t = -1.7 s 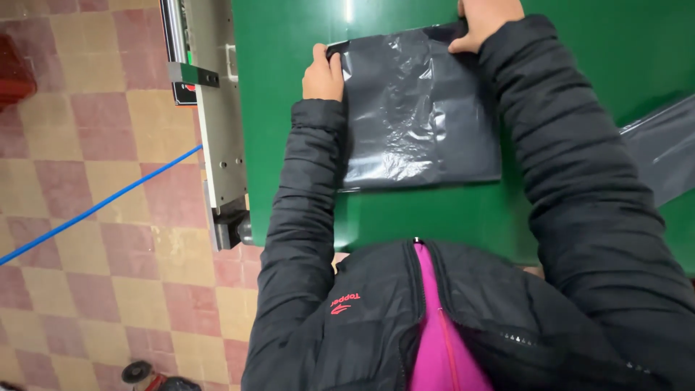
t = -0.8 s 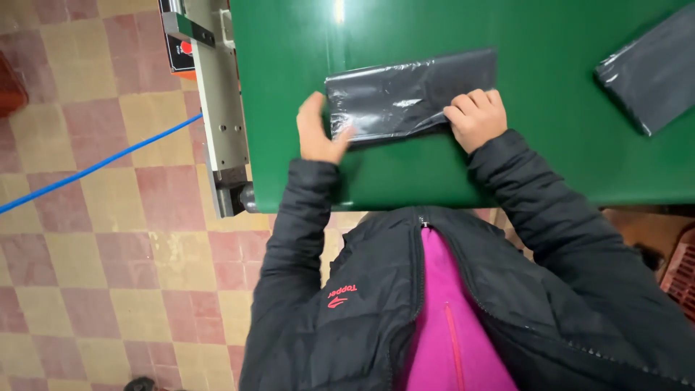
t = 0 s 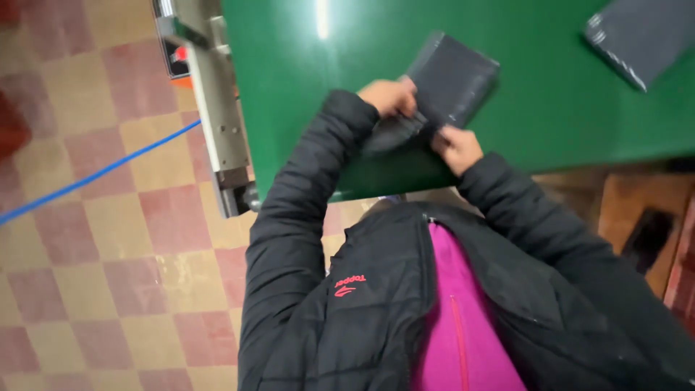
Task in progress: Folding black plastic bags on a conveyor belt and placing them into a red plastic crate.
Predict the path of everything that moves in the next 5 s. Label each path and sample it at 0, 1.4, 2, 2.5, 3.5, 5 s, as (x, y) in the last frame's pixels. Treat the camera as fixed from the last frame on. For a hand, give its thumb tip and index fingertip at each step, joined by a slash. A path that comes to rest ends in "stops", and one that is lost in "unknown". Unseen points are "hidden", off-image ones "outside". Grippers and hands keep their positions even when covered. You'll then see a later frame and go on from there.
black plastic bag: (443, 87) (574, 5) outside outside hidden hidden
black plastic bag: (643, 38) outside outside outside hidden hidden
left hand: (410, 94)/(411, 105) outside outside (601, 145)/(614, 127) (551, 150)/(539, 143) (539, 162)/(542, 156)
right hand: (435, 149)/(423, 136) (591, 1)/outside outside outside outside outside

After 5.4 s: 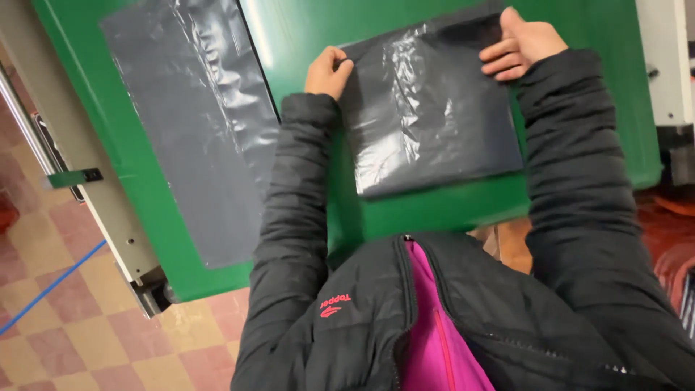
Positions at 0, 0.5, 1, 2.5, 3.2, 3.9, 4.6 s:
black plastic bag: (432, 106) (420, 109) (387, 103) (426, 100) (378, 133) stops
black plastic bag: (198, 125) (198, 125) (198, 125) (198, 125) (207, 54) (226, 124) (218, 106)
left hand: (350, 57)/(345, 58) (352, 59)/(337, 44) (334, 92)/(353, 81) (387, 101)/(375, 95) (285, 150)/(278, 137) (175, 110)/(177, 107) (193, 92)/(201, 86)
right hand: (509, 13)/(495, 35) (449, 51)/(463, 43) unknown

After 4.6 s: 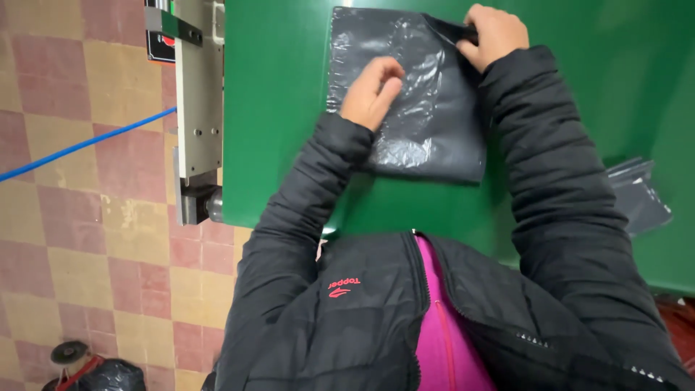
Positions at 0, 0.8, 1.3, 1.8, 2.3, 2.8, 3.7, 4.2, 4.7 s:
black plastic bag: (638, 198) (638, 198) (638, 198) (638, 198) (643, 91) (675, 107) (683, 291) hidden hidden
black plastic bag: (410, 96) (441, 97) (435, 105) (486, 115) (649, 86) (651, 94) outside hidden hidden
left hand: (392, 73)/(390, 63) (367, 119)/(371, 111) (383, 78)/(392, 103) (444, 103)/(432, 96) (603, 44)/(580, 37) (594, 60)/(581, 47) (634, 191)/(609, 192) (565, 156)/(544, 168) (543, 164)/(525, 176)
right hand: (462, 49)/(475, 31) (460, 125)/(456, 112) (444, 123)/(440, 114) (477, 109)/(493, 97) (642, 67)/(687, 64) (630, 90)/outside outside outside (660, 147)/(678, 141)

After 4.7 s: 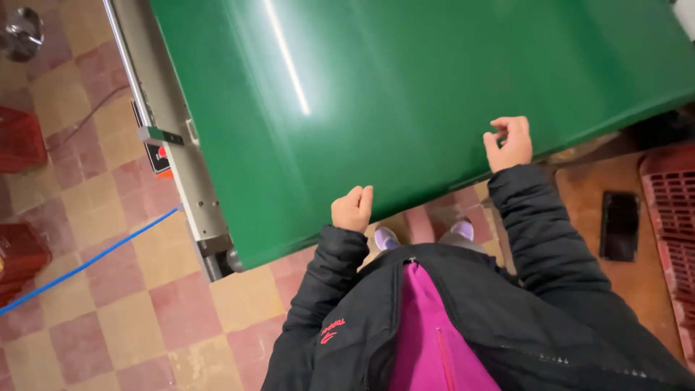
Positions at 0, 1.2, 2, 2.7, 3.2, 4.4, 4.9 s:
black plastic bag: hidden (405, 127) (378, 180) (318, 124) (258, 113) (322, 129) (311, 141)
left hand: (369, 186)/(362, 201) (434, 204)/(423, 175) (367, 239)/(370, 231) (287, 89)/(278, 86) (331, 117)/(339, 102) (342, 120)/(352, 140) (334, 133)/(317, 125)
right hand: (488, 133)/(496, 123) (469, 116)/(495, 95) (541, 180)/(514, 166) unknown

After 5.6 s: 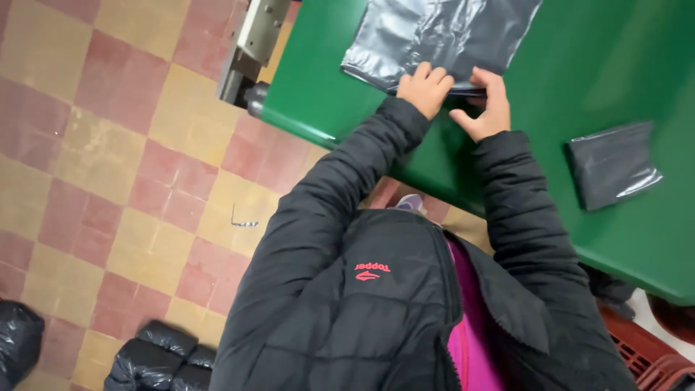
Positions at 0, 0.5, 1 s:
black plastic bag: (443, 33) (446, 115) (417, 121)
left hand: (445, 98)/(447, 83) (364, 136)/(367, 128) (374, 37)/(367, 26)
right hand: (464, 104)/(482, 71) (498, 188)/(501, 182) (491, 82)/(499, 74)

